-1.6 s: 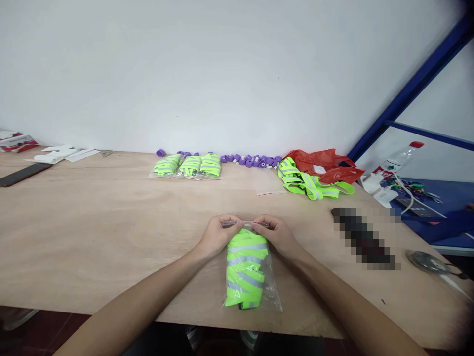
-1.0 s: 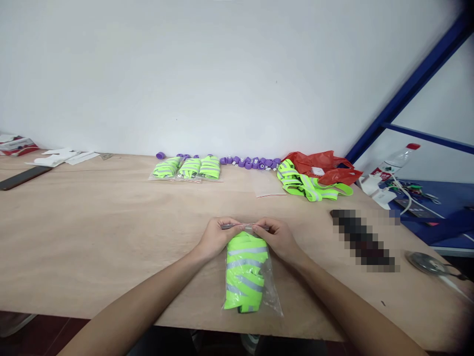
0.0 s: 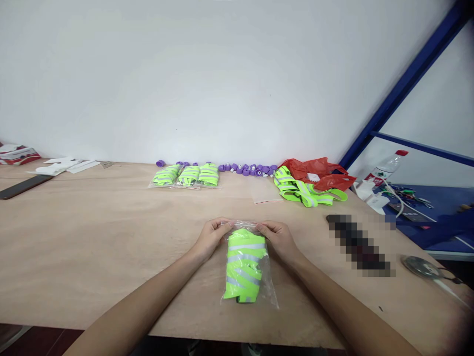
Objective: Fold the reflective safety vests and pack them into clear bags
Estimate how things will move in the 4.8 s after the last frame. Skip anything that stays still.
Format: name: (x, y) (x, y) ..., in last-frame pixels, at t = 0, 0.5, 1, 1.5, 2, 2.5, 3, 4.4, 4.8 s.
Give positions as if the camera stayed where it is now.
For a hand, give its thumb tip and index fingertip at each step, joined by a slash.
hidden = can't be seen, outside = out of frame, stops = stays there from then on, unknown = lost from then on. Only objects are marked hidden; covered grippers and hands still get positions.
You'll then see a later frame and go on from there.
folded reflective vest in clear zip bag: (246, 265) (228, 224) (233, 234) (239, 211) (235, 186) (231, 183) stops
left hand: (235, 222)/(233, 229) (215, 202)/(216, 207) (237, 254)/(239, 224) (237, 226)/(246, 214) (233, 197)/(242, 188) (264, 204)/(265, 202) (256, 208)/(256, 210) (259, 195)/(260, 194) (258, 196)/(260, 195)
right hand: (256, 225)/(252, 231) (268, 212)/(256, 214) (271, 211)/(261, 216) (268, 213)/(259, 218) (266, 214)/(257, 219) (268, 212)/(260, 218) (277, 207)/(268, 212) unknown

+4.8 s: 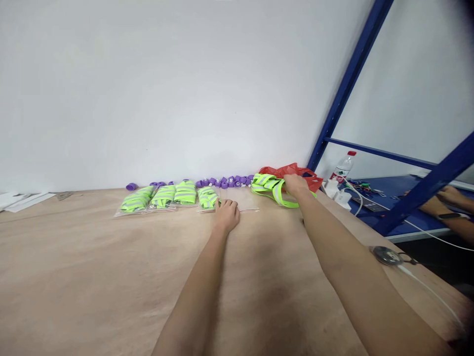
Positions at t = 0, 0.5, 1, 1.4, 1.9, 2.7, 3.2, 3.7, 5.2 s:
neon reflective strap vest with black buckles: (274, 188) (284, 175) (234, 206) (210, 225) (161, 316) (200, 269) (215, 271) (219, 269) (225, 260)
left hand: (236, 208)/(238, 207) (238, 208)/(243, 203) (222, 184)/(223, 178) (158, 178)/(160, 171) (156, 168)/(159, 163) (210, 210)/(205, 198) (185, 239)/(189, 232) (184, 251)/(193, 248) (187, 241)/(190, 245)
right hand: (281, 185)/(285, 181) (299, 152)/(294, 148) (241, 169)/(230, 156) (248, 202)/(242, 188) (259, 273)/(237, 235) (228, 213)/(228, 196) (255, 233)/(254, 238) (242, 227)/(237, 224) (250, 218)/(241, 212)

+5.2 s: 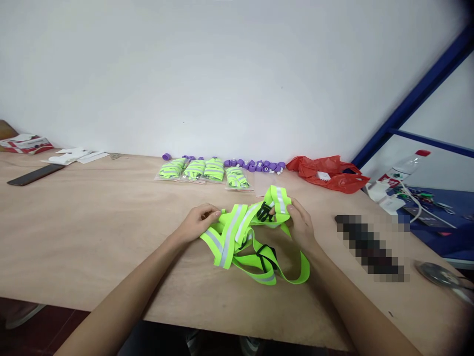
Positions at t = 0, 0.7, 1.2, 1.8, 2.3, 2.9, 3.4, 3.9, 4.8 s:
neon reflective strap vest with black buckles: (252, 235) (247, 234) (249, 230) (253, 232) (233, 225) (236, 216) (238, 217) (239, 227) (247, 222)
left hand: (220, 211)/(221, 215) (223, 209)/(225, 213) (220, 213)/(224, 190) (221, 211)/(221, 188) (190, 192)/(190, 177) (209, 206)/(206, 193) (206, 207)/(207, 198) (209, 205)/(207, 199) (236, 249)/(238, 218)
right hand: (286, 203)/(274, 195) (264, 217)/(259, 215) (264, 223)/(257, 212) (250, 243)/(252, 250) (253, 243)/(249, 240) (278, 217)/(286, 222) (270, 224)/(260, 215) (301, 205)/(286, 213) (277, 216)/(278, 214)

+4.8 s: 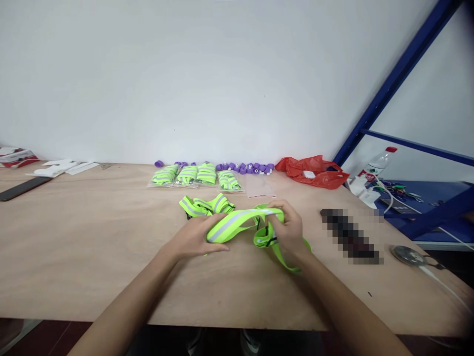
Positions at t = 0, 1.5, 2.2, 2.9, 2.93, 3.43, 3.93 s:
neon reflective strap vest with black buckles: (238, 222) (226, 213) (225, 228) (213, 229) (213, 232) (231, 169) (225, 225)
left hand: (229, 247)/(230, 218) (158, 190)/(159, 189) (157, 182)/(163, 207) (59, 167)/(75, 183) (53, 163)/(68, 180) (61, 121)/(56, 115) (73, 129)/(62, 119)
right hand: (265, 214)/(266, 211) (300, 204)/(298, 188) (290, 209)/(297, 216) (349, 206)/(322, 201) (348, 206)/(323, 199) (394, 137)/(401, 124) (380, 151)/(373, 144)

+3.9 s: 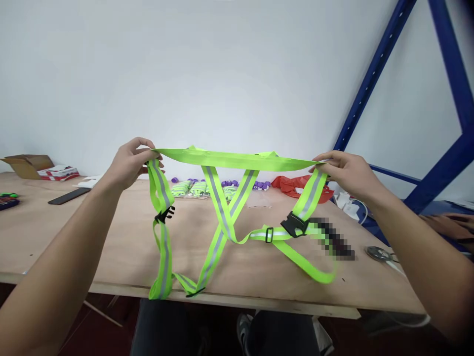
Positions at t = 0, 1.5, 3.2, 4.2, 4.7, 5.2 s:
neon reflective strap vest with black buckles: (231, 208) (234, 221) (237, 240) (232, 242) (234, 235) (238, 235)
left hand: (161, 154)/(154, 149) (150, 165)/(132, 186) (204, 221)/(214, 219) (209, 207)/(209, 206) (204, 203)/(202, 199) (195, 170)/(191, 162)
right hand: (316, 167)/(313, 163) (330, 174)/(334, 184) unknown

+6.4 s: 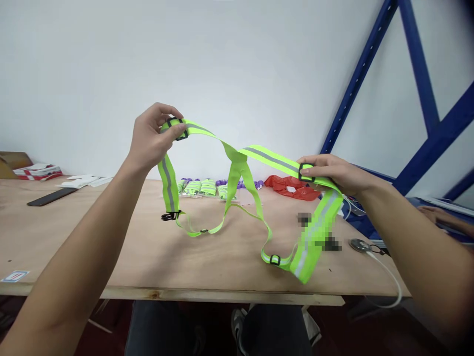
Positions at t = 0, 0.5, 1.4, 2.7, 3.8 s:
neon reflective strap vest with black buckles: (240, 184) (234, 182) (230, 187) (244, 195) (244, 234)
left hand: (188, 127)/(183, 119) (185, 164)/(177, 158) unknown
right hand: (299, 171)/(294, 173) (294, 146)/(298, 141) (294, 161)/(288, 156) (307, 159)/(303, 164) (253, 171)/(252, 181)

